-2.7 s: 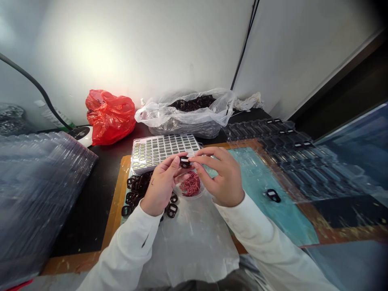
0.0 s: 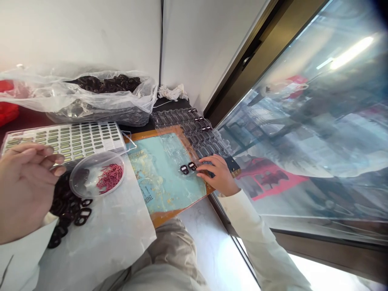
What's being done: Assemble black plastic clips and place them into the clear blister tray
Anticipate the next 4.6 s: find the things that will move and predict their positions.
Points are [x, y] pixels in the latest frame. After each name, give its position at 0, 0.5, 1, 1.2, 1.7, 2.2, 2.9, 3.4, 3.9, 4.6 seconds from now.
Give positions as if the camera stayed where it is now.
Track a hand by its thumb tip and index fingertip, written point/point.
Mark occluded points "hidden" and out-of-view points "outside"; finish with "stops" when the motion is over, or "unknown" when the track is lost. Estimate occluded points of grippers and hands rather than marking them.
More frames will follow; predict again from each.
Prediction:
black plastic clip: hidden hidden hidden hidden hidden hidden hidden [10, 191] [20, 136] [40, 139]
right hand: [197, 172]/[198, 170] [197, 171]/[196, 168] [193, 174]/[191, 166] [192, 176]/[188, 168] [193, 176]/[189, 170] [196, 179]/[192, 171] [170, 186]/[163, 185] [27, 201]/[29, 186] [105, 161]/[98, 161] [109, 170]/[113, 172]

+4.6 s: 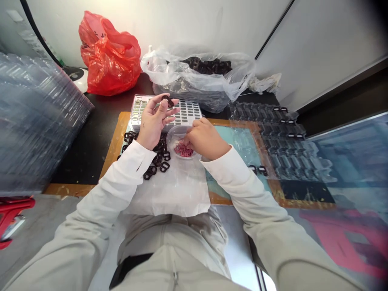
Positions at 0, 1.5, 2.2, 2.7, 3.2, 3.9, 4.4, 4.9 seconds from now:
black plastic clip: [167, 101] [159, 97] [158, 98] [160, 99] [174, 106] [177, 108] [176, 107] [175, 105]
small red pin: hidden [190, 137] [185, 120] [184, 121] [181, 98] hidden hidden hidden
left hand: [165, 97]/[168, 96] [157, 92]/[163, 94] [155, 92]/[161, 94] [157, 93]/[162, 94] [171, 100]/[177, 108] [174, 103]/[179, 112] [173, 102]/[177, 113] [172, 99]/[178, 105]
right hand: [187, 140]/[188, 144] [193, 136]/[193, 139] [191, 118]/[185, 121] [187, 119]/[186, 122] [184, 98]/[180, 95] [185, 105]/[179, 106] [179, 102]/[177, 104] [186, 93]/[180, 94]

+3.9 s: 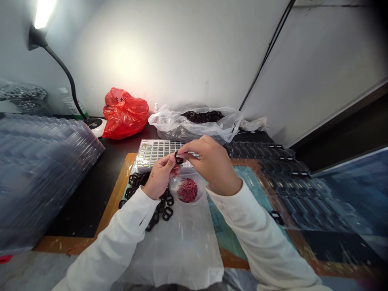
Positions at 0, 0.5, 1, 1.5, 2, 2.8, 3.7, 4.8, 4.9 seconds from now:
black plastic clip: [179, 158] [178, 157] [176, 156] [167, 150] [167, 151] [178, 158] stops
left hand: [176, 155]/[180, 160] [175, 154]/[179, 160] [174, 153]/[180, 154] [164, 146]/[169, 145] [164, 146]/[170, 145] [172, 156]/[180, 155] stops
right hand: [186, 154]/[180, 155] [180, 153]/[178, 154] [186, 146]/[181, 147] [187, 182]/[184, 185] unknown

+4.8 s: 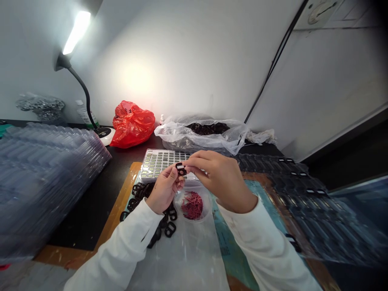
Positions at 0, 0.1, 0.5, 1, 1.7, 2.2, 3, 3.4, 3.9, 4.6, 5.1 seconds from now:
black plastic clip: [181, 169] [182, 170] [189, 174] [311, 247] [311, 246] [308, 245] stops
black plastic clip: hidden hidden hidden hidden hidden hidden hidden hidden hidden [176, 163] [169, 162]
left hand: [177, 166]/[183, 167] [177, 166]/[184, 167] [182, 172]/[186, 170] [151, 147]/[163, 152] [158, 150]/[166, 159] [157, 153]/[163, 158] [156, 156]/[161, 159] [149, 156]/[154, 159] [140, 156]/[147, 159] [170, 165]/[173, 158] [168, 161]/[173, 157]
right hand: [189, 167]/[183, 164] [185, 174]/[180, 156] [191, 180]/[180, 165] [312, 251]/[294, 231] [315, 254]/[301, 235] [320, 257]/[316, 253] [309, 247]/[299, 240] [287, 217]/[279, 211] [164, 201]/[167, 206] [177, 166]/[181, 163] [174, 165]/[173, 164]

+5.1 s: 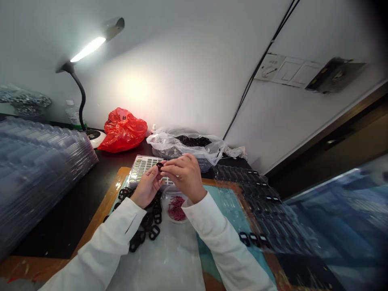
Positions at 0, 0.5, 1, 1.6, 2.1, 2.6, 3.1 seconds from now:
black plastic clip: [160, 167] [159, 165] [163, 167] [169, 172] [170, 168] [169, 177] [169, 176]
small red pin: hidden [180, 175] [178, 171] [174, 168] hidden hidden hidden
left hand: [159, 166]/[164, 163] [156, 163]/[162, 160] [161, 165]/[167, 161] [168, 173]/[168, 167] [165, 170]/[168, 165] stops
right hand: [165, 170]/[164, 169] [178, 177]/[177, 178] [177, 171]/[176, 172] [176, 168]/[174, 168] [172, 168]/[172, 168] [170, 172]/[168, 172] [173, 171]/[167, 171]

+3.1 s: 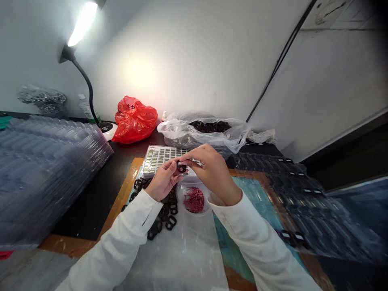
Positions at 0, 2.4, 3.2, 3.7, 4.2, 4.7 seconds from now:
black plastic clip: [182, 167] [173, 157] [178, 162] stops
left hand: [176, 161]/[180, 159] [167, 153]/[172, 153] [173, 157]/[176, 155] [172, 160]/[178, 153] [174, 160]/[179, 155] [175, 157]/[179, 156]

